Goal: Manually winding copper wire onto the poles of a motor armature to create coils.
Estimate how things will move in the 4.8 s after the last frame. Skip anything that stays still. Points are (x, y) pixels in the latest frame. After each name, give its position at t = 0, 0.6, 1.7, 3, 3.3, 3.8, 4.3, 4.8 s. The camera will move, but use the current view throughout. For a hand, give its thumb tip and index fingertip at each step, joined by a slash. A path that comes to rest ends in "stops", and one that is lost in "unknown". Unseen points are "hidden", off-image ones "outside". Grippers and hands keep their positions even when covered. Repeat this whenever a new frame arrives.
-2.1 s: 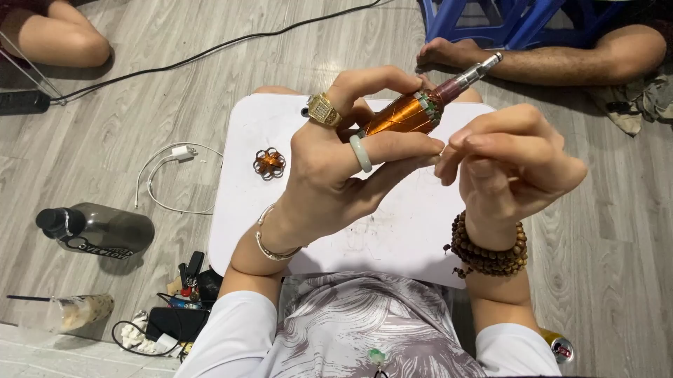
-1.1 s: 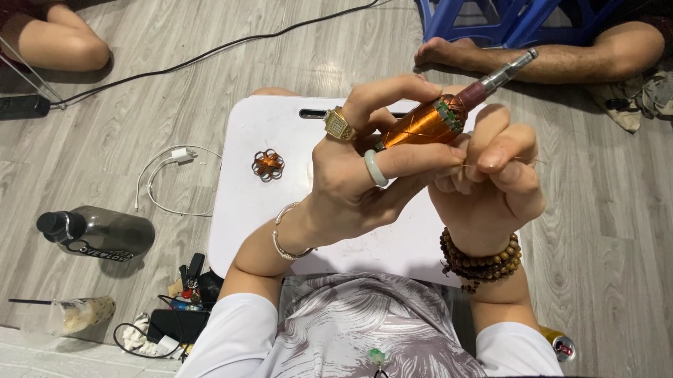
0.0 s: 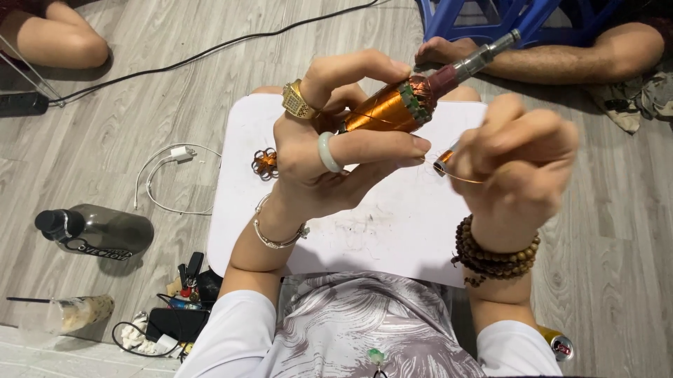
copper-wound motor armature: (402, 107) (405, 120) (408, 133) (447, 146) (444, 140) (434, 136) (424, 126) (435, 136)
thin copper wire strand: (463, 178) (468, 165) hidden (493, 143) (488, 142) (476, 152) (456, 140) (473, 164)
left hand: (430, 150)/(423, 152) (442, 144)/(442, 147) (441, 159)/(436, 168) (457, 180)/(453, 121) (453, 170)/(449, 115) (451, 160)/(438, 114) (442, 151)/(426, 118) (450, 158)/(439, 138)
right hand: (491, 168)/(497, 146) (504, 168)/(495, 167) (644, 146)/(636, 114) (523, 151)/(536, 138) (529, 150)/(534, 137) (513, 148)/(544, 152) (482, 146)/(476, 133) (506, 156)/(501, 156)

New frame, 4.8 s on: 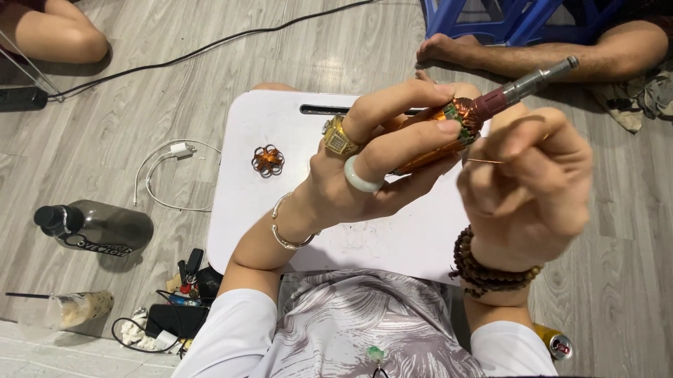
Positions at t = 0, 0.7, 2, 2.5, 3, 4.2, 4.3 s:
copper-wound motor armature: (445, 131) (450, 137) (442, 142) (444, 146) (444, 151) (434, 148) (434, 147)
thin copper wire strand: (484, 161) (486, 151) (479, 158) (476, 171) (473, 177) (467, 169) (466, 169)
left hand: (458, 154)/(450, 134) (466, 163)/(456, 139) (456, 184)/(443, 134) (453, 190)/(446, 142) (453, 199)/(447, 148) (445, 195)/(442, 144) (444, 192)/(439, 142)
right hand: (518, 152)/(513, 153) (516, 158)/(546, 157) (495, 166)/(511, 162) (479, 168)/(507, 165) (475, 171)/(501, 168) (472, 165)/(493, 162) (468, 165)/(494, 154)

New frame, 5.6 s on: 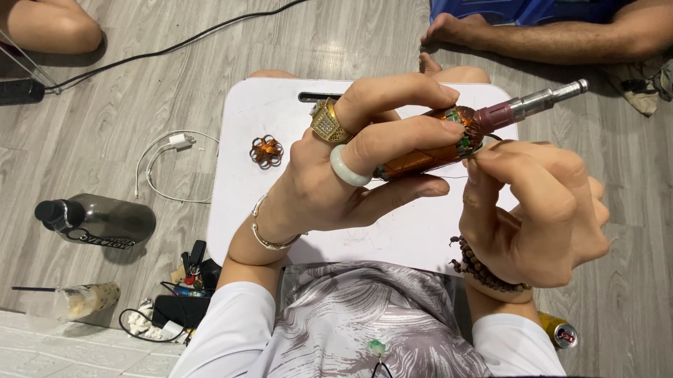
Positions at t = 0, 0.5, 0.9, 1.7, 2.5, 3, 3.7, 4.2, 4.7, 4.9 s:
thin copper wire strand: (469, 162) (461, 165) (456, 177) (464, 173) (468, 165) (467, 168) (461, 159) (461, 163) (474, 148) (479, 148)
right hand: (471, 144)/(491, 158) (465, 143)/(477, 161) (467, 161)/(507, 152) (451, 161)/(480, 160) (478, 166)/(504, 154) (467, 176)/(489, 159) (464, 162)/(492, 153) (460, 164)/(486, 152) (476, 153)/(503, 149) (483, 153)/(508, 150)

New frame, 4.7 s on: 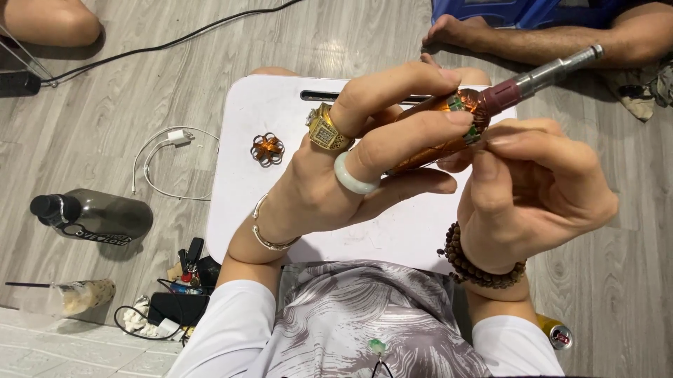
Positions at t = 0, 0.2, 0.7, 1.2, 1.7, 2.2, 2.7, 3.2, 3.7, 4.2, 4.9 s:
copper-wound motor armature: (448, 126) (454, 128) (448, 128) (457, 140) (463, 138) (463, 137) (450, 135) (459, 142) (461, 143) (448, 129) (445, 133)
left hand: (461, 179)/(460, 130) (464, 179)/(465, 135) (463, 180)/(464, 145) (473, 189)/(475, 158) (475, 185)/(483, 155) (474, 179)/(484, 154) (464, 179)/(472, 158) (470, 175)/(483, 163) (468, 162)/(489, 158) (462, 168)/(476, 154) (458, 168)/(470, 149)
right hand: (483, 152)/(510, 148) (489, 152)/(516, 149) (495, 160)/(516, 136) (499, 168)/(517, 158) (480, 161)/(511, 157) (464, 164)/(497, 159) (493, 169)/(512, 159) (500, 172)/(520, 157) (483, 177)/(503, 158) (480, 164)/(493, 149) (481, 164)/(491, 150)

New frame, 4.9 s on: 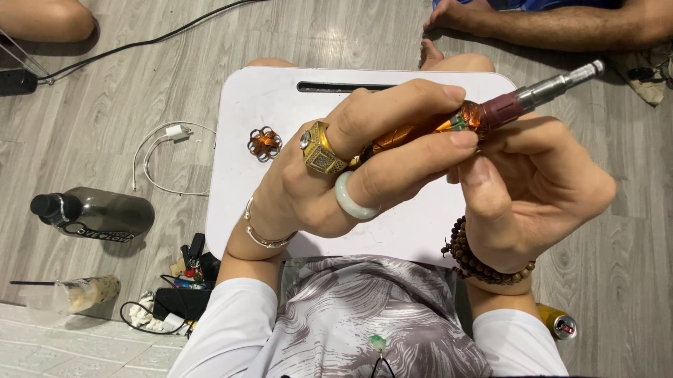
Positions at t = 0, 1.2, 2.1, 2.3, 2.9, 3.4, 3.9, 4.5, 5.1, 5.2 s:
copper-wound motor armature: (442, 130) (437, 143) (439, 151) (439, 152) (439, 151) (441, 150) (441, 138) (438, 149) (434, 163) (434, 162)
thin copper wire strand: hidden (468, 168) (472, 179) (472, 180) (467, 182) (472, 182) (466, 176) (477, 177) (467, 189) (467, 189)
left hand: (456, 166)/(468, 147) (461, 170)/(451, 148) (461, 184)/(454, 156) (461, 186)/(455, 158) (459, 180)/(454, 155) (460, 186)/(458, 160) (465, 175)/(463, 153) (457, 175)/(455, 162) (457, 191)/(445, 174) (457, 192)/(445, 173)
right hand: (480, 160)/(490, 146) (456, 181)/(493, 172) (458, 187)/(495, 183) (459, 190)/(492, 185) (457, 188)/(486, 182) (463, 193)/(495, 185) (469, 191)/(527, 166) (484, 180)/(523, 172) (448, 188)/(485, 195) (447, 192)/(482, 196)

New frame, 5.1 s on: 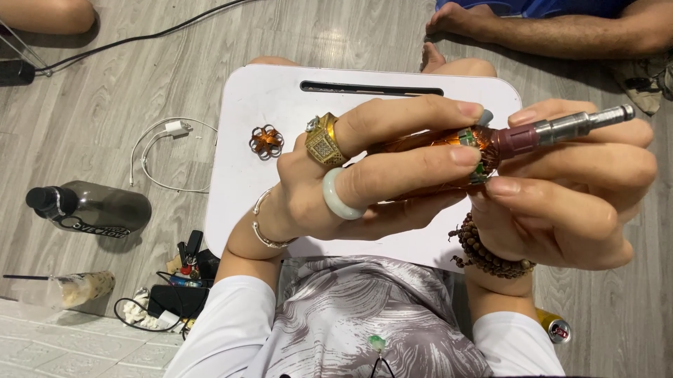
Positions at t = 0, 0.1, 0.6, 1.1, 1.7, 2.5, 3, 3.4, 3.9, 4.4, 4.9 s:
copper-wound motor armature: (450, 158) (450, 157) (452, 158) (450, 156) (449, 151) (450, 151) (445, 146) (446, 142) (451, 146) (452, 145) (454, 161)
thin copper wire strand: (482, 186) (481, 186) (480, 187) (476, 186) (480, 184) (483, 180) (481, 174) (481, 173) (484, 175) (486, 172) (493, 186)
left hand: (470, 188)/(464, 168) (470, 188)/(464, 167) (470, 189)/(469, 161) (470, 188)/(469, 162) (470, 182)/(466, 155) (474, 178)/(469, 160) (470, 176)/(462, 149) (474, 171)/(464, 152) (473, 178)/(466, 161) (474, 181)/(467, 159) (477, 194)/(462, 169)
right hand: (462, 184)/(499, 192) (461, 188)/(497, 192) (464, 189)/(495, 193) (456, 191)/(492, 196) (468, 192)/(501, 197) (479, 183)/(504, 182) (482, 192)/(511, 176) (480, 184)/(498, 179) (478, 185)/(499, 175) (480, 179)/(497, 175) (493, 193)/(503, 186)

